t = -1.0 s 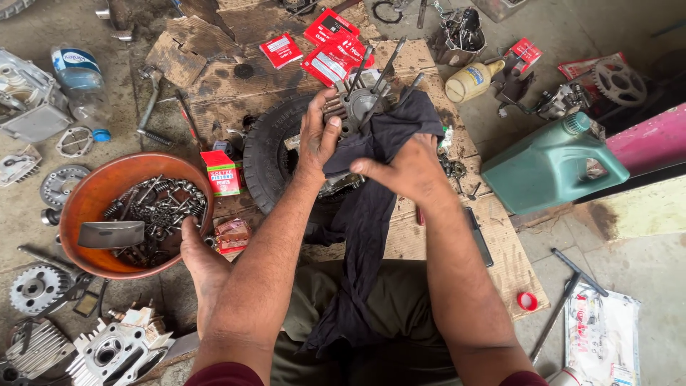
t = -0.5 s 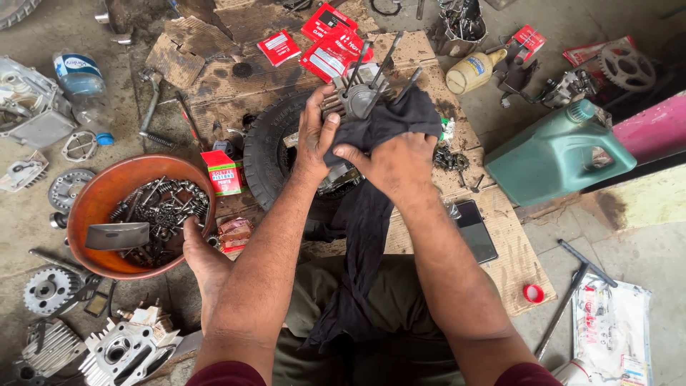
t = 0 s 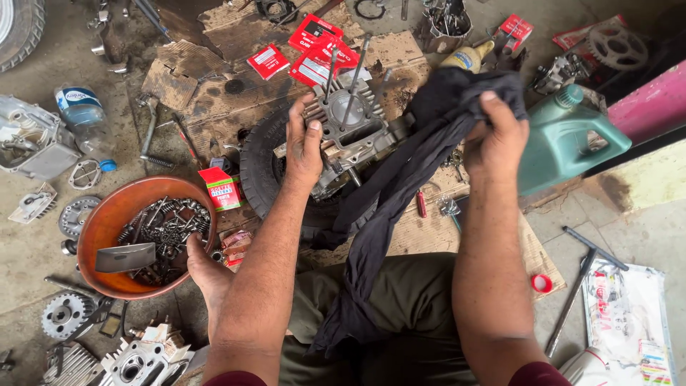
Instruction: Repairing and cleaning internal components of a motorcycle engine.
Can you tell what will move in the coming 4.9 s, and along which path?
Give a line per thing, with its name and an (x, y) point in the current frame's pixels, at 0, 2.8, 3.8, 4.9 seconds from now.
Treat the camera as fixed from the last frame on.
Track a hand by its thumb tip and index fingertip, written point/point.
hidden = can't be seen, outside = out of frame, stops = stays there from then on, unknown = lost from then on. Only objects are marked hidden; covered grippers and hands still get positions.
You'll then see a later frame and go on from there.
dark cloth rag: (413, 161) (317, 332) (339, 338) (339, 338)
motorcycle engine block: (345, 137) (335, 155) stops
small clear plastic parts packet: hidden (441, 218) (408, 215) (379, 198)
left hand: (315, 119)/(309, 95) (279, 376)/(285, 357) (402, 221)/(408, 211) (376, 207)/(380, 201)
right hand: (483, 96)/(487, 82) (437, 214)/(451, 206) (411, 210)/(419, 211) (394, 204)/(397, 187)

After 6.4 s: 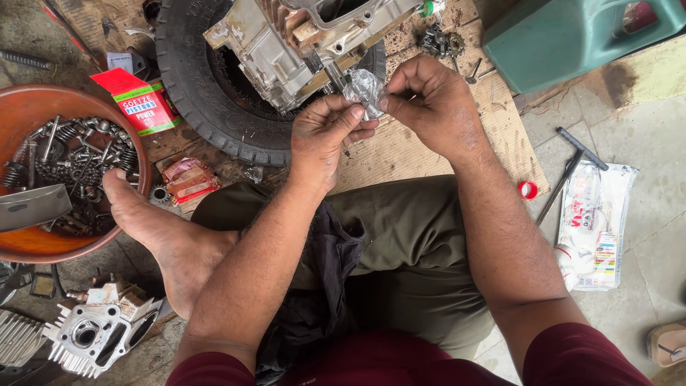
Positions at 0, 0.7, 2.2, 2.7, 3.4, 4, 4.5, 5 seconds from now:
small clear plastic parts packet: (366, 92) (361, 93) (354, 99) (354, 108) (359, 110) (353, 133) (212, 106) (211, 104)
small metal dowel sleeve: hidden hidden hidden hidden (375, 99) (452, 61) outside outside
left hand: (356, 108)/(356, 105) (354, 109)/(347, 86) (361, 115)/(343, 71) (364, 114)/(355, 89) (361, 118)/(355, 103) (356, 116)/(355, 119) (179, 66)/(205, 95) (171, 64)/(198, 83)
right hand: (384, 101)/(394, 90) (382, 100)/(391, 84) (374, 109)/(381, 93) (371, 119)/(368, 96) (379, 106)/(379, 91) (453, 69)/(456, 50) (502, 0)/outside outside

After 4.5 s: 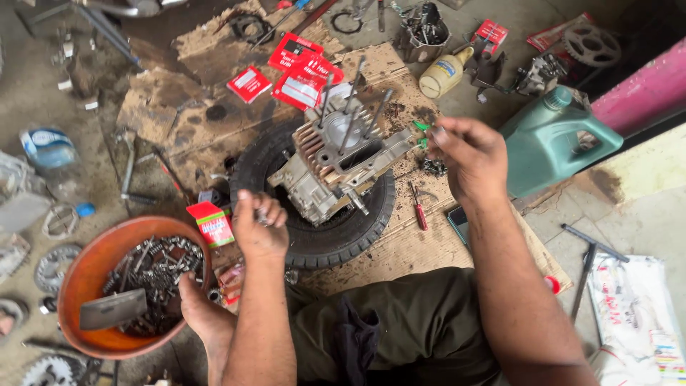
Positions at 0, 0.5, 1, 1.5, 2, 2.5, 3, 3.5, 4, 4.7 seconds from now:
small clear plastic parts packet: (263, 217) (261, 216) (289, 223) hidden hidden hidden (317, 99) stops
small metal dowel sleeve: (432, 128) (392, 69) (386, 72) (378, 63) (356, 77) (362, 66) (361, 55) (346, 58) (341, 67) (341, 79)
left hand: (244, 193)/(258, 210) (238, 193)/(254, 203) (282, 194)/(285, 199) (370, 43)/(350, 32) (351, 57)/(349, 44) (354, 58)/(353, 48) (307, 48)/(336, 90) (308, 57)/(334, 94) stops
right hand: (440, 135)/(441, 124) (396, 71)/(394, 58) (389, 75)/(386, 62) (382, 63)/(379, 51) (360, 77)/(356, 67) (365, 69)/(362, 56) (365, 60)/(364, 43) (349, 61)/(348, 45) (343, 71)/(340, 58) (339, 91)/(346, 81)

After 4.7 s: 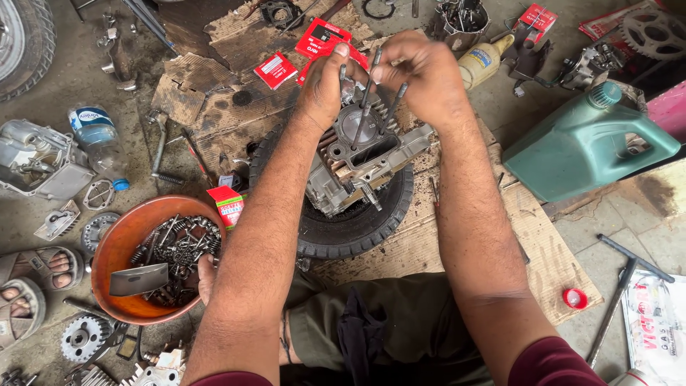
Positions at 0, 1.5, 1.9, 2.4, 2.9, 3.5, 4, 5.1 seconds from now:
left hand: (340, 45)/(366, 84) (329, 41)/(361, 77) (328, 40)/(368, 84) (327, 39)/(368, 84) (327, 36)/(368, 82) (326, 39)/(365, 81) stops
right hand: (372, 79)/(380, 68) (368, 113)/(361, 94) (368, 113)/(363, 95) (360, 114)/(364, 94) (364, 111)/(361, 94) (364, 114)/(360, 94) (365, 116)/(364, 98) (361, 112)/(356, 98)

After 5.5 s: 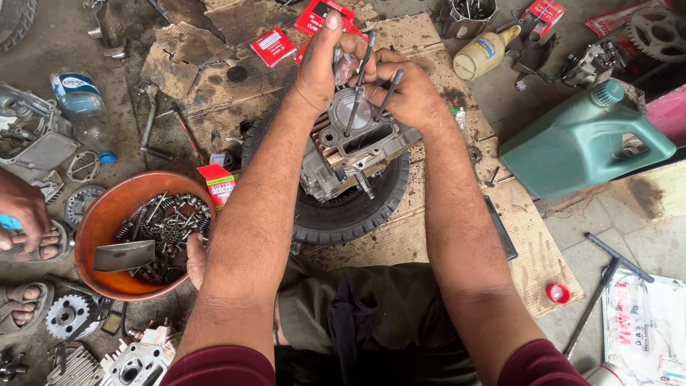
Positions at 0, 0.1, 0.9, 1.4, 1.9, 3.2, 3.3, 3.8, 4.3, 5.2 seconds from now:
left hand: (329, 17)/(367, 66) (329, 17)/(367, 66) (307, 3)/(372, 37) (329, 9)/(371, 49) (295, 35)/(320, 52) (311, 111)/(314, 97) (312, 113)/(317, 99) (296, 147)/(299, 137) (276, 158)/(279, 151) (282, 155)/(286, 151)
right hand: (361, 97)/(355, 83) (362, 97)/(357, 84) (381, 41)/(381, 31) (425, 9)/(420, 6) (383, 83)/(382, 66) (377, 82)/(370, 73) (377, 83)/(374, 74) (367, 92)/(369, 64) (362, 94)/(359, 76) (365, 87)/(378, 79)

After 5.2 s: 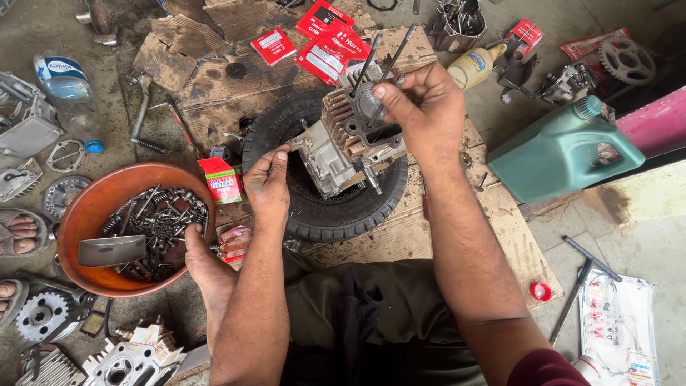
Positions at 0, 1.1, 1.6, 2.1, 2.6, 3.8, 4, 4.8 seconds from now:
right hand: (382, 88)/(394, 82) (384, 88)/(398, 63) (385, 88)/(396, 85) (385, 94)/(393, 71) (390, 90)/(401, 86) (392, 92)/(393, 76) (385, 93)/(403, 70) (389, 94)/(399, 88)

